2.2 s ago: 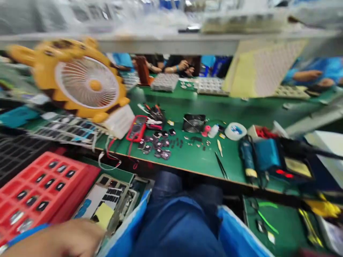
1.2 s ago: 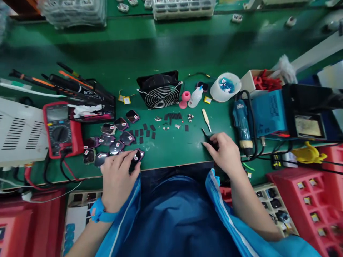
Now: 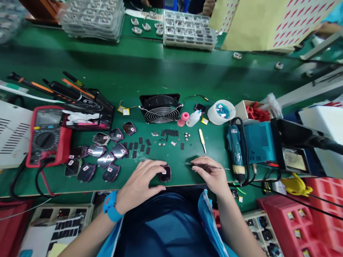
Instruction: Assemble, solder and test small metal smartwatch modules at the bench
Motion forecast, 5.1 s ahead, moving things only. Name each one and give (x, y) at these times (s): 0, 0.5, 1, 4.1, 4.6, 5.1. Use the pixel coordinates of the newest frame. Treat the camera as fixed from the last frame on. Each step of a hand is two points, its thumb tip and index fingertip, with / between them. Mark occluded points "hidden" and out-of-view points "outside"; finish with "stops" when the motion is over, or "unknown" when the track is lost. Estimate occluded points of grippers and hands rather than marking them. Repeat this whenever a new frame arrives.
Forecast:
dark smartwatch module: (165, 173) (165, 172) (166, 173) hidden hidden (157, 163)
black tweezers: (204, 166) (187, 170) (196, 168) stops
left hand: (164, 184)/(165, 172) (164, 177)/(158, 180) (166, 181)/(169, 170) unknown
right hand: (193, 166)/(192, 165) (183, 171)/(191, 177) (169, 178)/(167, 170) unknown

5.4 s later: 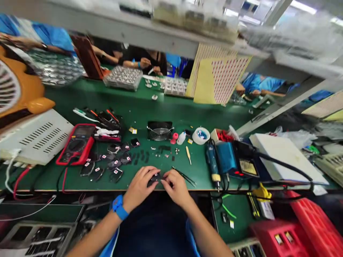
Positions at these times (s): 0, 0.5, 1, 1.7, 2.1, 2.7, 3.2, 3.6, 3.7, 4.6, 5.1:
dark smartwatch module: (156, 177) (157, 175) (156, 176) (157, 175) (160, 175) (162, 173) (159, 165) (168, 171) (168, 171) (169, 176) (165, 174)
black tweezers: (184, 176) (185, 177) (191, 174) (191, 177) (188, 175) (185, 177) (185, 176) (176, 190) (176, 193) (170, 207) (177, 200)
left hand: (154, 180)/(160, 173) (154, 180)/(150, 183) (155, 179)/(151, 182) (155, 180)/(153, 180) (158, 179)/(156, 179) (159, 176)/(162, 174) (159, 169)/(162, 162) (165, 177)/(170, 173) (165, 176)/(170, 174) (166, 175)/(170, 172) (159, 171)/(162, 169)
right hand: (163, 180)/(167, 187) (182, 173)/(185, 174) (179, 170)/(179, 168) (177, 171)/(176, 173) (178, 168)/(176, 170) (179, 168)/(177, 170) (179, 168)/(176, 170) (174, 180)/(172, 178) (173, 182)/(170, 180) (171, 186)/(168, 183) (172, 185)/(169, 183)

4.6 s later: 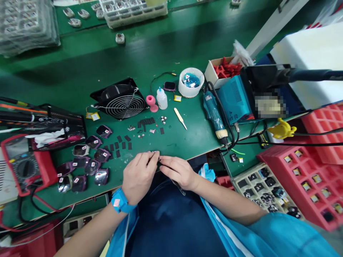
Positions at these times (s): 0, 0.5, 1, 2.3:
dark smartwatch module: (159, 161) (152, 160) (149, 163) (150, 163)
black tweezers: (174, 182) (178, 174) (171, 176) (171, 173)
left hand: (154, 160)/(159, 154) (143, 159)/(147, 155) (147, 169)/(150, 165) (148, 170)/(152, 163)
right hand: (164, 171)/(159, 170) (164, 170)/(159, 171) (158, 173)/(151, 174) (157, 171)/(151, 171)

